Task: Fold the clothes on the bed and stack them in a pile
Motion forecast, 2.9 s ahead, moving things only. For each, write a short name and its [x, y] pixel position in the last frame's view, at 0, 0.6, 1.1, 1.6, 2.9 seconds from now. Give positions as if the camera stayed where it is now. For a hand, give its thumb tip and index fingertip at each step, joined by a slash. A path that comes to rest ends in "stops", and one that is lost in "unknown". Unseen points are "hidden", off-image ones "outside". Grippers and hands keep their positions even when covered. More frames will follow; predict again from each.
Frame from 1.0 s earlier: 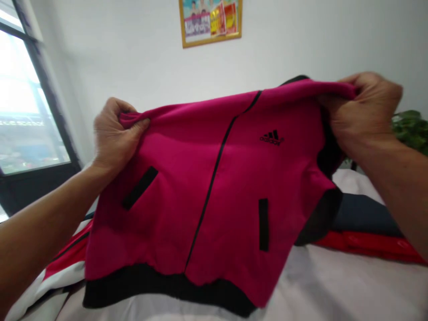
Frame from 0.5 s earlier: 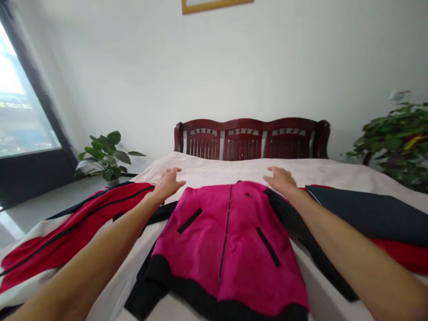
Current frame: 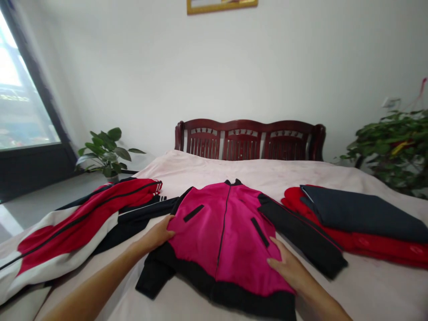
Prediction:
pink and black track jacket: [223, 239] [233, 245] [233, 244] [233, 242] [248, 232]
left hand: [173, 233]/[176, 218] [178, 259]/[175, 234] [160, 252]/[156, 235] [160, 184]/[164, 178] [241, 266]/[237, 272]

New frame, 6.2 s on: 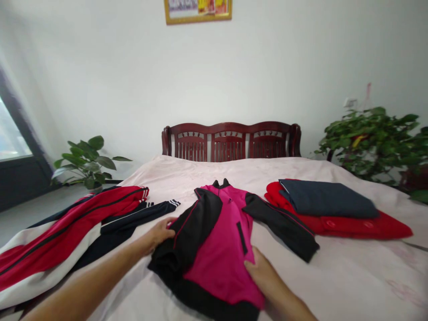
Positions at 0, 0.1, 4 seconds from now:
pink and black track jacket: [215, 245] [198, 239] [216, 246]
left hand: [176, 235]/[182, 220] [155, 220]/[164, 208] [146, 234]/[147, 240]

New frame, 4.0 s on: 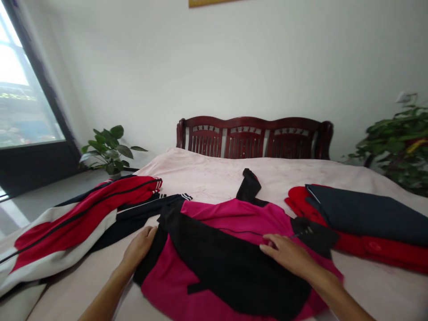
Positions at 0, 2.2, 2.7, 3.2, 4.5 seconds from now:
pink and black track jacket: [231, 251] [223, 260] [224, 269] [226, 267] [228, 247]
right hand: [265, 245]/[263, 241] [342, 293]/[332, 281] [336, 302]/[318, 276] outside/[338, 317] [298, 251]/[297, 250]

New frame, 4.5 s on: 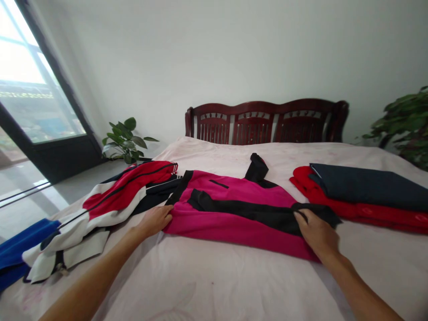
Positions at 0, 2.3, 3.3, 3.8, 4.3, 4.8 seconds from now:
left hand: [169, 215]/[172, 217] [185, 185]/[187, 189] [182, 155]/[187, 148] [165, 220]/[172, 210] [165, 212]/[173, 207] [176, 215]/[191, 212]
right hand: [295, 213]/[296, 214] [283, 224]/[277, 216] [251, 231]/[241, 217] [289, 228]/[286, 219] [308, 235]/[299, 231] [295, 230]/[282, 229]

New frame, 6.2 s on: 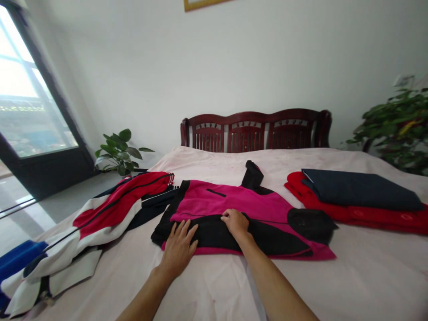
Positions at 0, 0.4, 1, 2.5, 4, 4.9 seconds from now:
left hand: [194, 240]/[198, 225] [194, 238]/[198, 225] [190, 235]/[195, 223] [169, 226]/[168, 225] [183, 239]/[181, 242] [182, 239]/[182, 244]
right hand: [223, 217]/[222, 217] [226, 210]/[226, 213] [295, 235]/[292, 257] [256, 242]/[253, 245] [255, 239]/[256, 250] [233, 209]/[233, 213]

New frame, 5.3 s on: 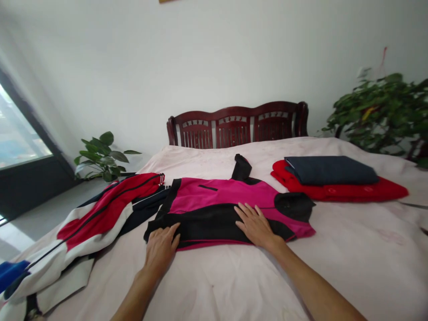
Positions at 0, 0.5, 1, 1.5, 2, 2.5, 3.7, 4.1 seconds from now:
pink and black track jacket: [225, 213] [228, 212] [228, 210] [234, 222] [230, 220] [223, 216] [230, 221] [233, 221]
left hand: [178, 234]/[180, 224] [174, 233]/[175, 222] [163, 240]/[171, 232] [164, 242]/[176, 240] [179, 236]/[183, 222] [186, 189]/[188, 182] [201, 207]/[207, 203] [231, 193]/[233, 198]
right hand: [238, 222]/[235, 209] [273, 217]/[270, 208] [285, 230]/[271, 228] [265, 235]/[254, 225] [243, 229]/[237, 216] [249, 180]/[251, 180] [261, 179]/[260, 187] [260, 183]/[249, 177]

